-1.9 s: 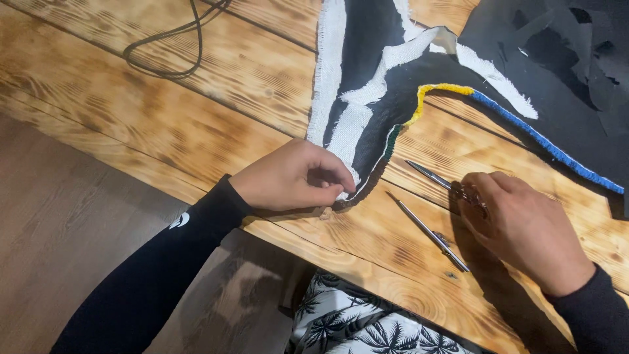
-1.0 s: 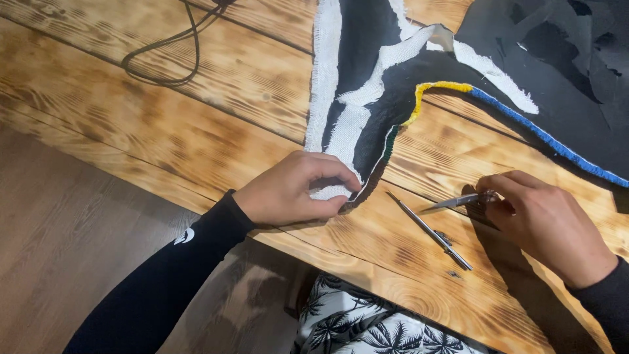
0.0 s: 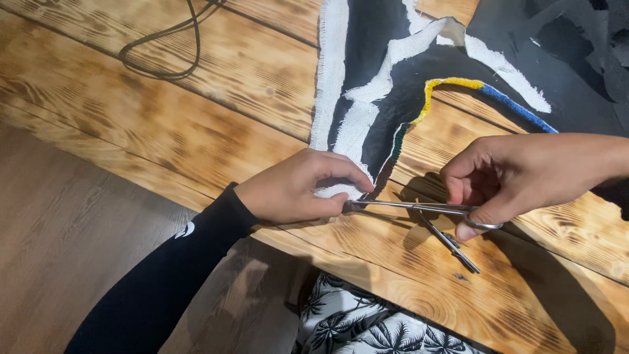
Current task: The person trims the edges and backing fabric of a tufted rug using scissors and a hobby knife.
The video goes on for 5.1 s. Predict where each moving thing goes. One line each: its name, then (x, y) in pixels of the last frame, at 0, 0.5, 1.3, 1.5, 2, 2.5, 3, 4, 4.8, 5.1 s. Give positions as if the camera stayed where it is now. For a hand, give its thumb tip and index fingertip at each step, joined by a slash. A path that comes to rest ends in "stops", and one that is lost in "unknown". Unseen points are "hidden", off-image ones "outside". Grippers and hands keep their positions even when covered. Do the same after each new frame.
left hand: (346, 201)/(370, 189) (352, 196)/(374, 191) (354, 195)/(377, 191) (354, 195)/(377, 190) (356, 195)/(378, 190) (356, 193)/(377, 188) (357, 193)/(379, 188) (361, 194)/(383, 190) (368, 195)/(388, 191) (372, 197)/(391, 193)
right hand: (464, 235)/(478, 233) (470, 223)/(483, 209) (461, 237)/(469, 235) (462, 236)/(473, 232) (472, 239)/(488, 230) (470, 243)/(486, 233) (469, 243)/(484, 233) (466, 239)/(487, 225) (473, 242)/(490, 227) (473, 245)/(487, 234)

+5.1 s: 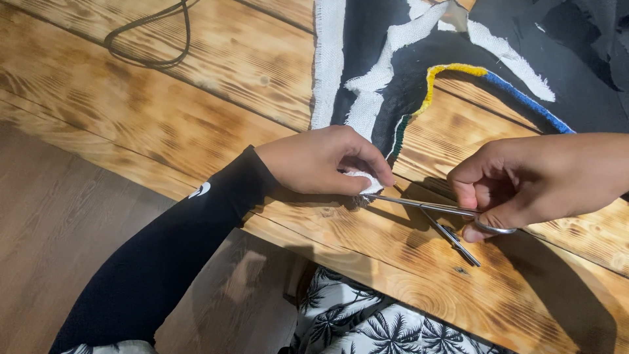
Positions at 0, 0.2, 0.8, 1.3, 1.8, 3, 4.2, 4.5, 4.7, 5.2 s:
metal scissors: (438, 207) (442, 207) (440, 208) (442, 208) (443, 209) (441, 215) (436, 229) (434, 227) (434, 229) (431, 224)
left hand: (369, 188)/(388, 183) (367, 187)/(389, 182) (369, 186)/(390, 182) (371, 186)/(392, 180) (369, 186)/(391, 180) (377, 189)/(399, 182) (379, 180)/(400, 172) (377, 177)/(399, 170) (379, 175)/(400, 166) (373, 170)/(393, 157)
right hand: (472, 237)/(487, 225) (479, 237)/(498, 223) (475, 238)/(488, 227) (472, 237)/(484, 226) (476, 237)/(495, 229) (466, 246)/(483, 239) (463, 274)/(492, 262) (470, 270)/(485, 253) (464, 276)/(485, 255) (469, 267)/(480, 248)

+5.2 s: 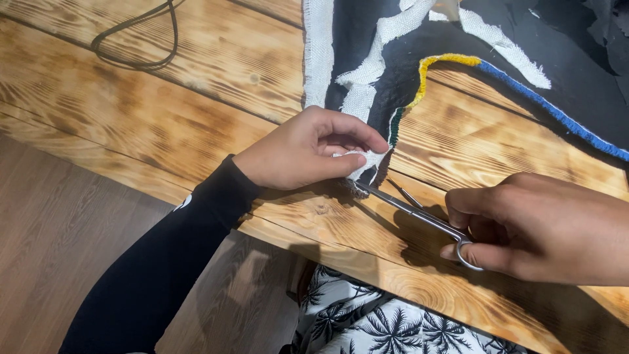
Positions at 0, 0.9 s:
metal scissors: (425, 216) (411, 211)
left hand: (362, 164)/(384, 151) (345, 156)/(364, 141)
right hand: (464, 259)/(475, 239) (441, 252)/(455, 231)

